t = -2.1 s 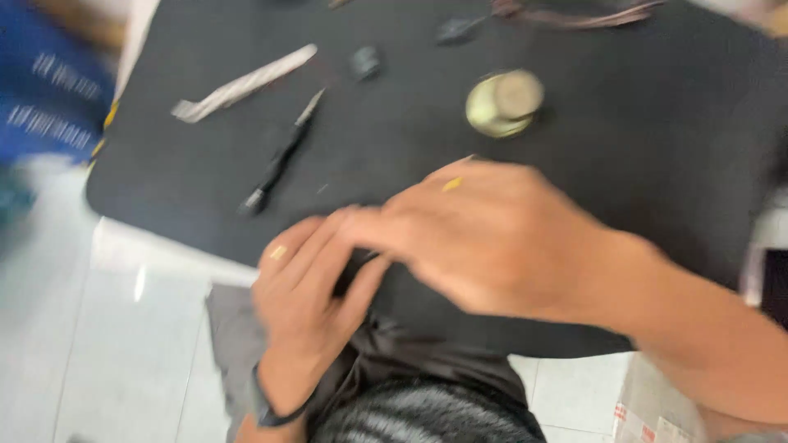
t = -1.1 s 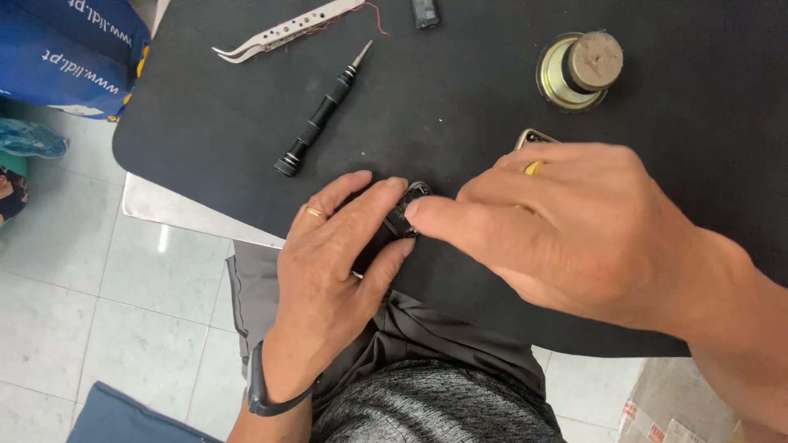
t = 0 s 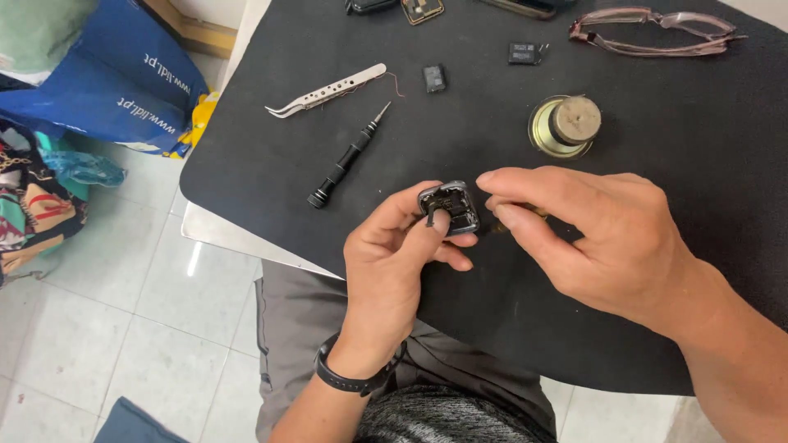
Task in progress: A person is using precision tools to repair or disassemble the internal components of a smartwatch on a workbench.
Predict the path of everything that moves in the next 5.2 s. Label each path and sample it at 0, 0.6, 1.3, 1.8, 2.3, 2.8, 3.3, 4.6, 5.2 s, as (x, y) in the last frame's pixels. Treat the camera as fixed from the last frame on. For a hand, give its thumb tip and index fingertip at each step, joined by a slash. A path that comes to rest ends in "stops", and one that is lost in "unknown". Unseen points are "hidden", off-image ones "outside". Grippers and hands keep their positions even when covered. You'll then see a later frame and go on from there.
open dark gray smartwatch case: (448, 209) (462, 208) (463, 208) (464, 215) (465, 216) (466, 216) (467, 219) (454, 213) (457, 230)
gold precision screwdriver with purple band: (532, 214) (541, 208) (542, 208) (543, 211) (541, 214) (540, 214) hidden (673, 150) (737, 72)
left hand: (444, 216)/(447, 192) (453, 215)/(442, 170) (457, 219)/(447, 175) (464, 225)/(453, 178) (466, 227)/(455, 182) (466, 229)/(455, 181) (466, 232)/(458, 186) (452, 227)/(446, 187) (441, 229)/(453, 201)
right hand: (506, 202)/(493, 183) (507, 203)/(497, 167) (498, 218)/(496, 167) (504, 208)/(493, 169) (504, 208)/(492, 173) (505, 207)/(492, 175) (507, 201)/(489, 184) (681, 112)/(686, 84) (746, 28)/outside

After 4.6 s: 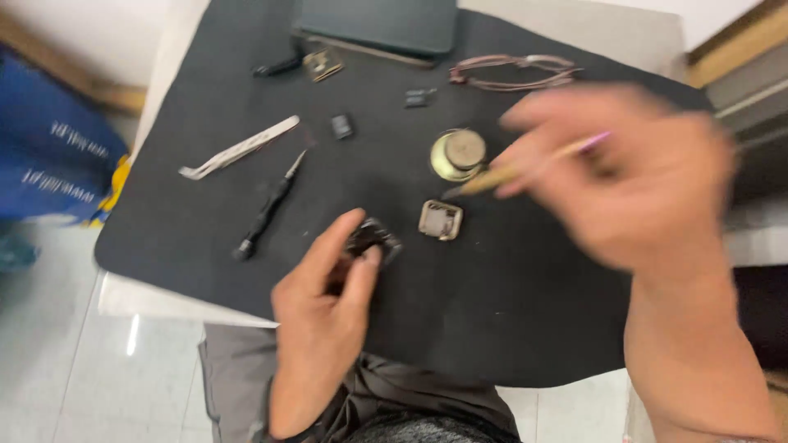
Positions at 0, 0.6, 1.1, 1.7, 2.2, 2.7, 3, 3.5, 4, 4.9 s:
open dark gray smartwatch case: (372, 242) (379, 257) (380, 260) (383, 260) (376, 258) (375, 257) (372, 256) (362, 253) (347, 248) (351, 233)
gold precision screwdriver with purple band: (523, 166) (565, 97) (550, 104) (563, 100) (542, 122) (522, 150) (511, 156) (462, 192) (453, 192) (453, 198)
left hand: (372, 255)/(361, 219) (364, 259)/(370, 231) (364, 260)/(373, 235) (366, 256)/(373, 232) (361, 253)/(370, 228) (361, 251)/(370, 227) (359, 250)/(367, 225) (346, 250)/(345, 225) (332, 247)/(337, 223) (360, 242)/(334, 190)
right hand: (522, 136)/(518, 114) (562, 64)/(565, 29) (548, 76)/(546, 41) (557, 65)/(566, 31) (549, 94)/(553, 47) (515, 112)/(520, 79) (503, 122)/(509, 90) (461, 166)/(452, 131) (454, 172)/(450, 134) (460, 190)/(468, 133)

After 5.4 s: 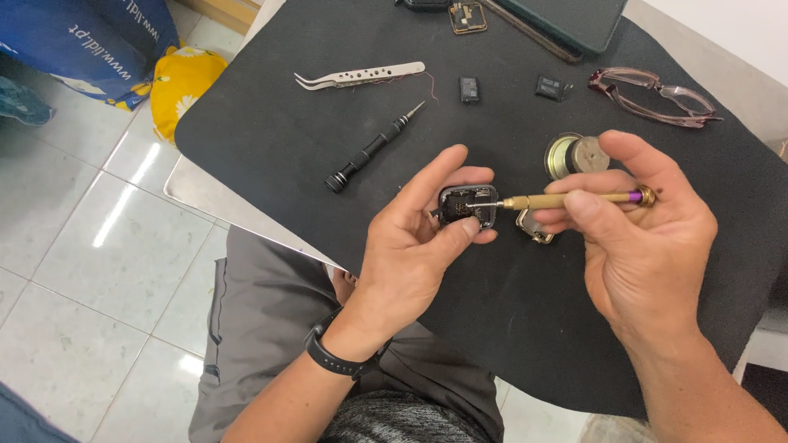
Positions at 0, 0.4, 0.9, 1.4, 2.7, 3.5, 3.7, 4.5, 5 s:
right hand: (572, 198)/(602, 139) (570, 207)/(607, 140) (574, 185)/(583, 149) (572, 187)/(585, 145) (570, 184)/(591, 148) (576, 183)/(592, 147) (590, 185)/(610, 143) (576, 198)/(614, 141) (572, 198)/(612, 142)

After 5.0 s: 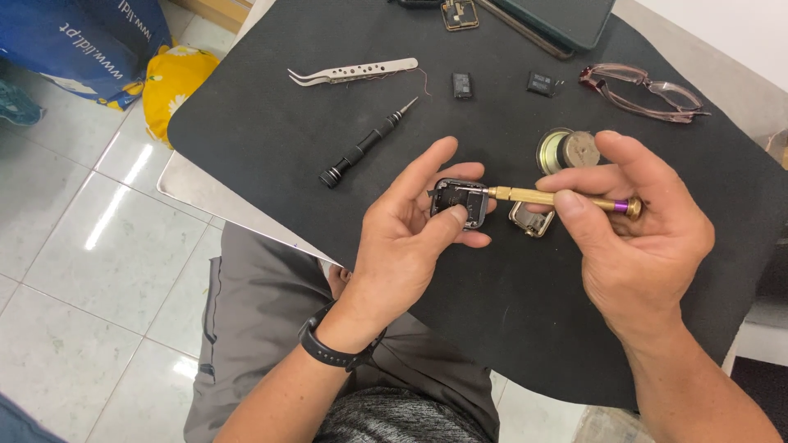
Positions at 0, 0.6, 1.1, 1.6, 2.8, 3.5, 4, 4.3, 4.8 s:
gold precision screwdriver with purple band: (547, 198) (548, 198) (554, 202) (543, 169) (559, 188) (547, 203) (531, 220) (528, 220) (523, 219)
left hand: (463, 212)/(452, 141) (463, 213)/(451, 140) (461, 211)/(450, 140) (477, 204)/(473, 155) (452, 204)/(448, 139) (446, 206)/(442, 139) stops
right hand: (565, 190)/(603, 135) (564, 192)/(602, 136) (571, 195)/(615, 130) (590, 167)/(568, 131) (580, 197)/(554, 185) (540, 208)/(539, 199) (525, 223)/(530, 201) (521, 220)/(523, 204) (519, 218)/(519, 201)

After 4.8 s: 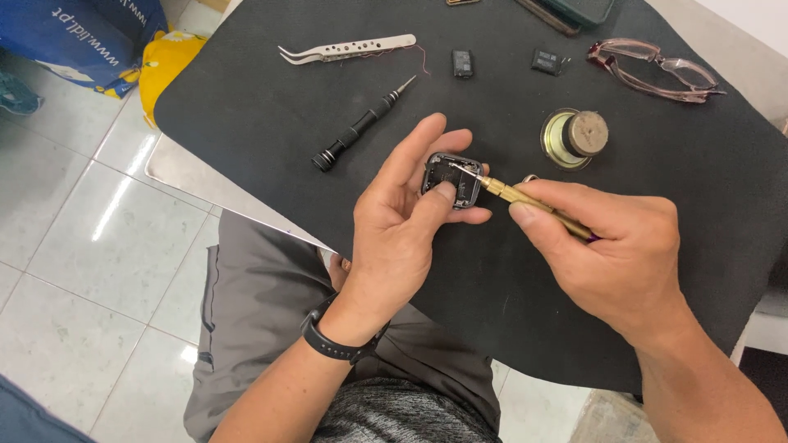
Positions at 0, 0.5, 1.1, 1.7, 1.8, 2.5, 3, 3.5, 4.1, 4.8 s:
open dark gray smartwatch case: (452, 180) (451, 179) (452, 180) (452, 181) (451, 180) (450, 180) (451, 181) (451, 181) (423, 197) (409, 188)
left hand: (447, 186)/(439, 117) (447, 186)/(439, 117) (447, 187)/(439, 116) (449, 186)/(440, 118) (448, 186)/(440, 118) (447, 187)/(438, 119) (447, 187)/(439, 118) (446, 184)/(443, 119) (412, 165)/(425, 143) (421, 211)/(415, 175)
right hand: (524, 203)/(524, 186) (523, 200)/(524, 190) (519, 202)/(520, 188) (520, 202)/(520, 189) (518, 202)/(520, 189) (519, 205)/(521, 188) (519, 206)/(523, 187) (521, 205)/(524, 189) (536, 209)/(536, 215) (507, 212)/(515, 196)

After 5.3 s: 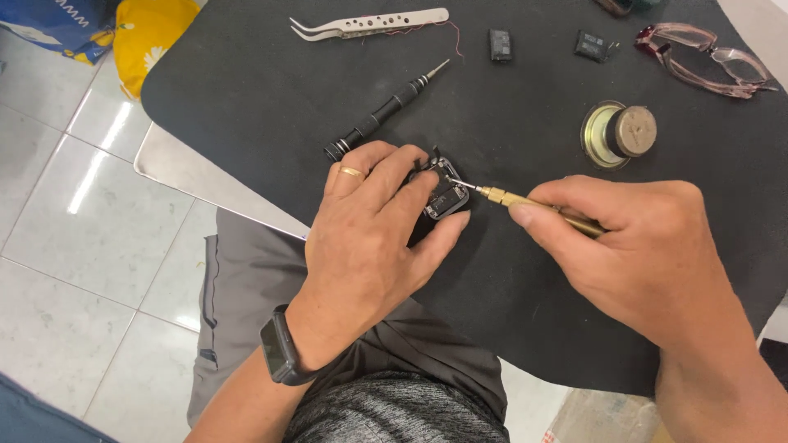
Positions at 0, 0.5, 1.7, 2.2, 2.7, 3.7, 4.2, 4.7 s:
gold precision screwdriver with purple band: (532, 208) (533, 209) (532, 207) (538, 205) (552, 170) (569, 173) (538, 186) (528, 186)
left hand: (464, 207)/(430, 180) (451, 215)/(431, 182) (462, 218)/(431, 174) (459, 221)/(433, 173) (458, 222)/(433, 171) (458, 217)/(434, 173) (458, 218)/(434, 171) (471, 212)/(435, 167)
right hand: (528, 203)/(532, 226) (527, 198)/(537, 223) (525, 203)/(533, 206) (533, 198)/(538, 201) (573, 162)/(578, 178) (580, 162)/(591, 202) (558, 184)/(566, 219) (534, 176)/(537, 200)

